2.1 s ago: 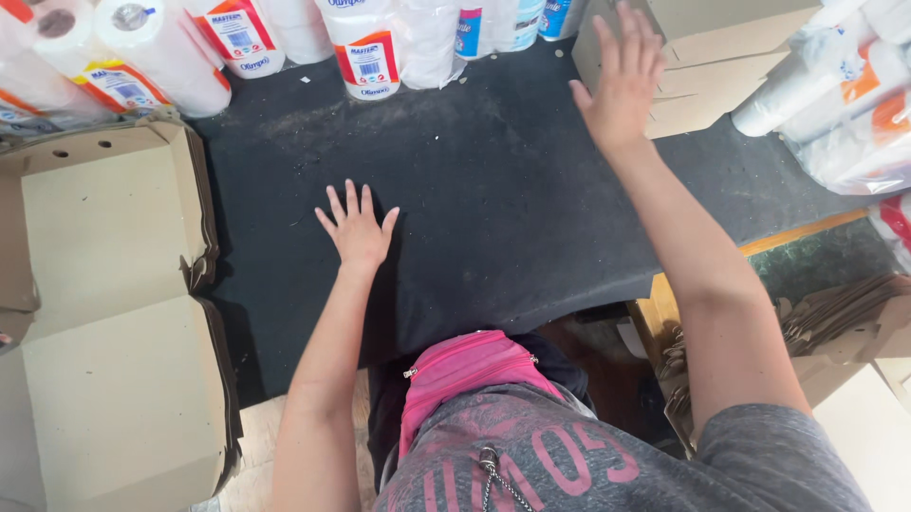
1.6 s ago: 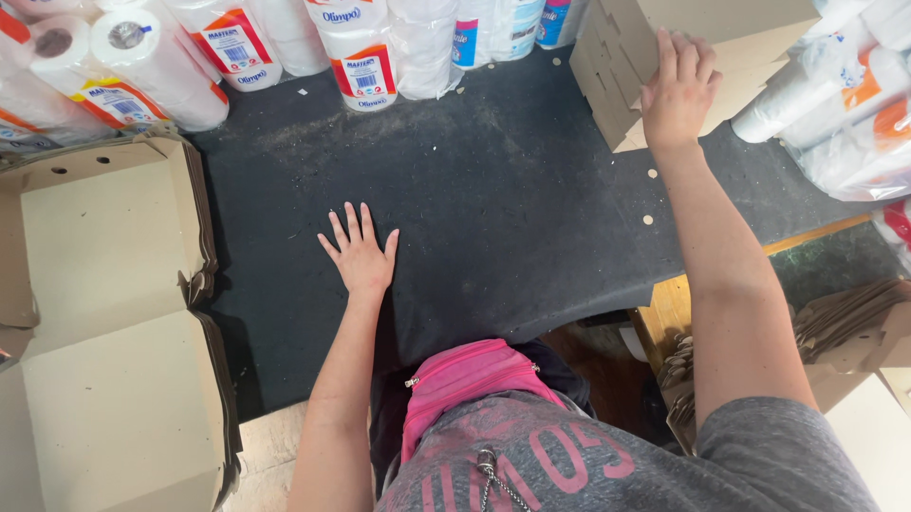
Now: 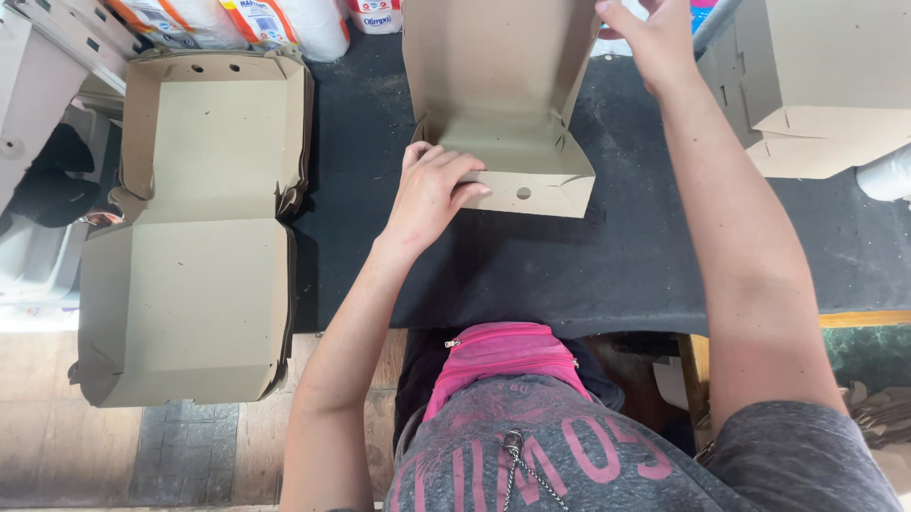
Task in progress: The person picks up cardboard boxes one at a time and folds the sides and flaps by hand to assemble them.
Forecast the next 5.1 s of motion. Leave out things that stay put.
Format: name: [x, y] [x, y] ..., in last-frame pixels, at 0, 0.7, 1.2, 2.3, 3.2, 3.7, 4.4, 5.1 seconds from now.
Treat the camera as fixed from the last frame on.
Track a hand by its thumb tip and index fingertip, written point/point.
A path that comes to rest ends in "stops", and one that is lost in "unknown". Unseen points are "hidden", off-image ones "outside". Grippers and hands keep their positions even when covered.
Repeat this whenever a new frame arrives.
brown cardboard clamshell box: [498, 114] [503, 103] [502, 104] [500, 101] [490, 156] [547, 141] [547, 133] [546, 132]
left hand: [491, 189]/[477, 178] [501, 152]/[491, 147] [497, 150]/[491, 141] [432, 148]/[429, 157] [382, 267]/[387, 254] [491, 222]/[497, 212] [487, 185]/[489, 190] [489, 192]/[480, 185]

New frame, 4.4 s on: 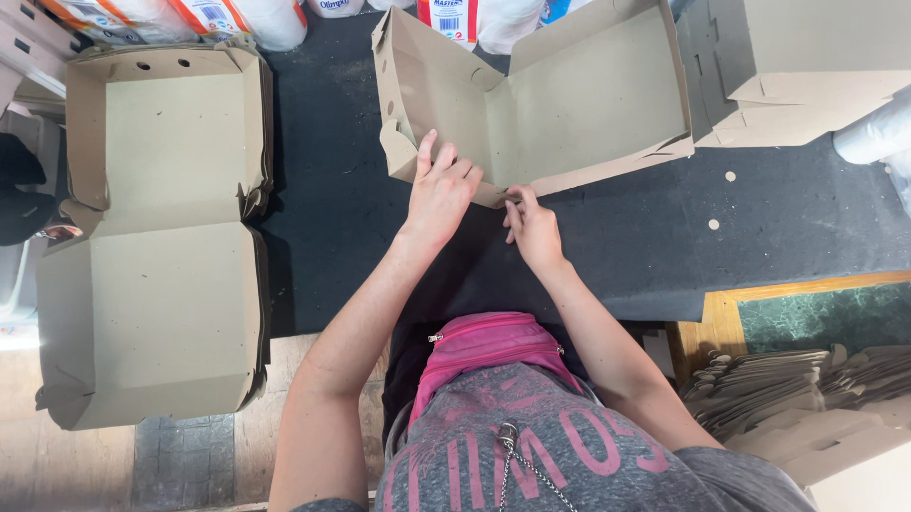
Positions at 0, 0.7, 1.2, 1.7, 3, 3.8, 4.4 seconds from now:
brown cardboard clamshell box: [520, 117] [519, 116] [458, 139] [410, 143] [430, 141] [475, 150] [459, 169]
left hand: [462, 174]/[464, 180] [465, 181]/[455, 174] [396, 201]/[382, 200] [445, 229]/[441, 222] [536, 228]/[536, 200] [484, 116]/[479, 116] [426, 93]/[406, 62]
right hand: [509, 204]/[507, 194] [513, 200]/[508, 196] [536, 220]/[540, 202] [496, 209]/[494, 209] [577, 192]/[571, 199] [639, 110]/[629, 84] [579, 116]/[587, 80]

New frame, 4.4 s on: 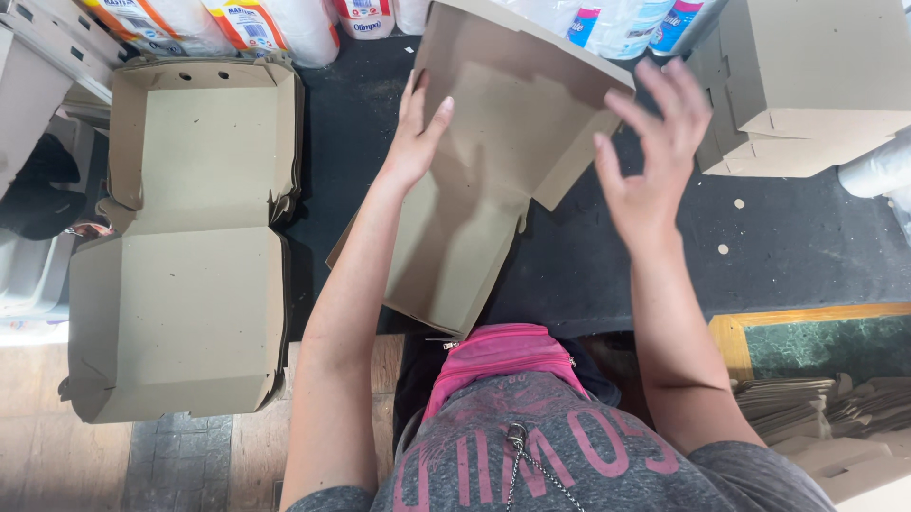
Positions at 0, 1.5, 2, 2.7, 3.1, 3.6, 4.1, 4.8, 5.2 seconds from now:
brown cardboard clamshell box: [477, 178] [423, 137] [434, 137] [505, 168] [505, 167] [495, 171] [503, 178] [380, 212] [205, 236]
left hand: [451, 106]/[432, 76] [418, 190]/[422, 198] [434, 205]/[435, 212] [394, 229]/[394, 230] [367, 224]/[368, 224] [338, 232]/[336, 233] [355, 193]/[356, 184] [228, 316]/[216, 290] [103, 447]/[71, 442]
right hand: [597, 129]/[606, 97] [524, 195]/[525, 208] [541, 201]/[542, 215] [613, 237]/[608, 235] [469, 259]/[454, 249] [452, 279]/[433, 247] [501, 268]/[496, 240] [546, 204]/[535, 188] [337, 152]/[322, 139]

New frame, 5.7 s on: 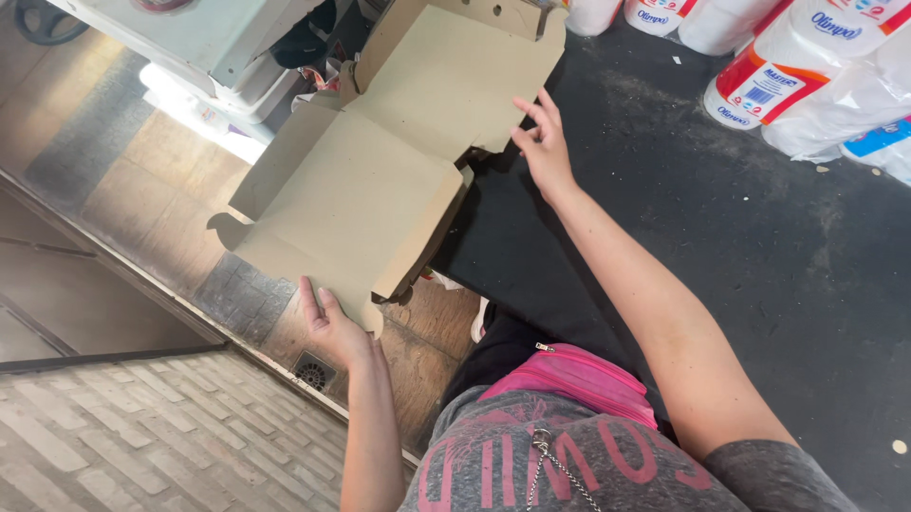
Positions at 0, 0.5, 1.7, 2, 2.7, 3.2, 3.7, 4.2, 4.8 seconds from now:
brown cardboard clamshell box: [399, 149] [419, 147] [409, 129] stops
brown cardboard clamshell box: outside outside outside outside outside outside [890, 211] [868, 226] [907, 192]
left hand: [327, 293]/[306, 284] [347, 289]/[318, 285] [633, 252]/[629, 201] [716, 298]/[731, 260] [727, 304]/[726, 263] [731, 297]/[742, 251] [745, 214]/[790, 201] [750, 231]/[798, 221] [747, 213]/[757, 176]
right hand: [517, 130]/[518, 104] [440, 251]/[428, 228] [734, 355]/[745, 333] [890, 416]/outside outside outside outside outside [902, 255]/outside

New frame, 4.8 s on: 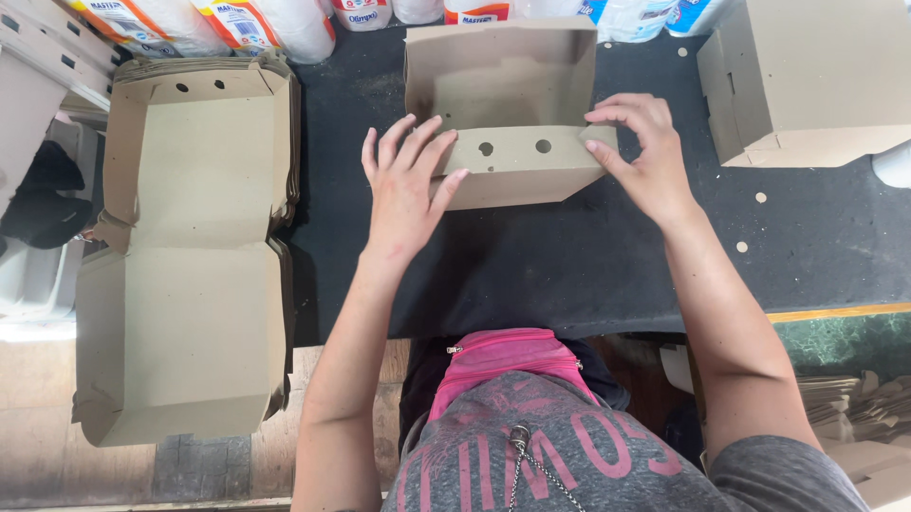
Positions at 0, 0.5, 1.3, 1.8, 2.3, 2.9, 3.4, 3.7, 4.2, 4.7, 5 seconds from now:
brown cardboard clamshell box: [505, 117] [497, 120] [501, 134] [492, 152] [500, 183] [541, 150] [536, 148] [535, 148] [533, 146] [489, 155] [456, 163]
left hand: [466, 171]/[454, 137] [456, 202]/[435, 156] [429, 186]/[427, 183] [424, 222]/[417, 213] [412, 290]/[418, 278] [500, 262]/[492, 247] [483, 232]/[488, 225] [479, 223]/[485, 224] [475, 223]/[484, 223] [436, 228]/[444, 228] [408, 240]/[419, 240]
right hand: [592, 136]/[591, 122] [581, 137]/[591, 145] [655, 140]/[619, 135] [650, 159]/[622, 178] [581, 123]/[594, 121] [616, 199]/[608, 196] [561, 228]/[544, 228] [508, 247]/[504, 226] [509, 229]/[498, 230] [561, 240]/[574, 216] [549, 226]/[550, 226]

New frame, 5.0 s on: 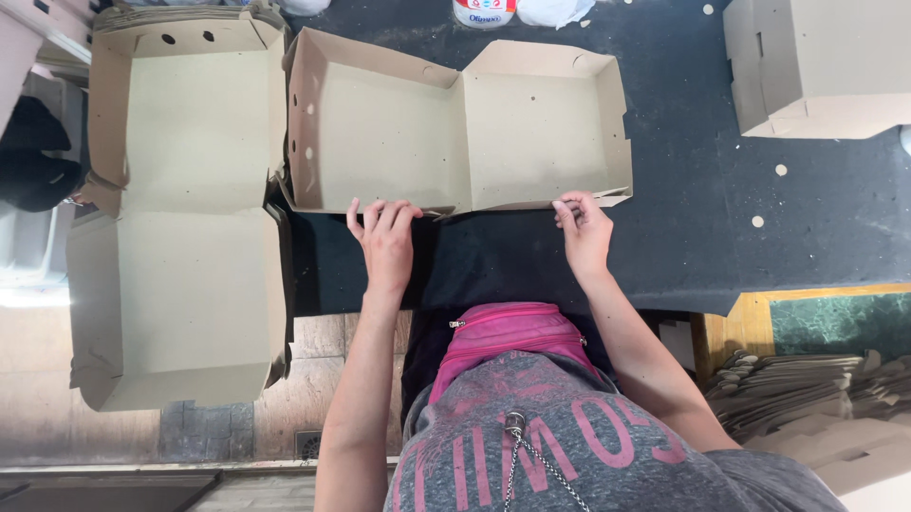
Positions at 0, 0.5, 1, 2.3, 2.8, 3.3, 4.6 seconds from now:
brown cardboard clamshell box: [463, 131] [452, 130] [449, 130] [459, 133] [470, 129] [521, 76] [468, 105]
left hand: [410, 214]/[422, 214] [497, 217]/[497, 204] [498, 221]/[499, 205] [537, 97]/[524, 99] [536, 58]/[514, 57] outside [468, 213]/[454, 189]
right hand: [558, 200]/[559, 200] [583, 199]/[576, 192] [615, 191]/[615, 189] [657, 189]/[647, 200] [671, 195]/[656, 203] [680, 196]/[674, 199] [589, 194]/[588, 189]

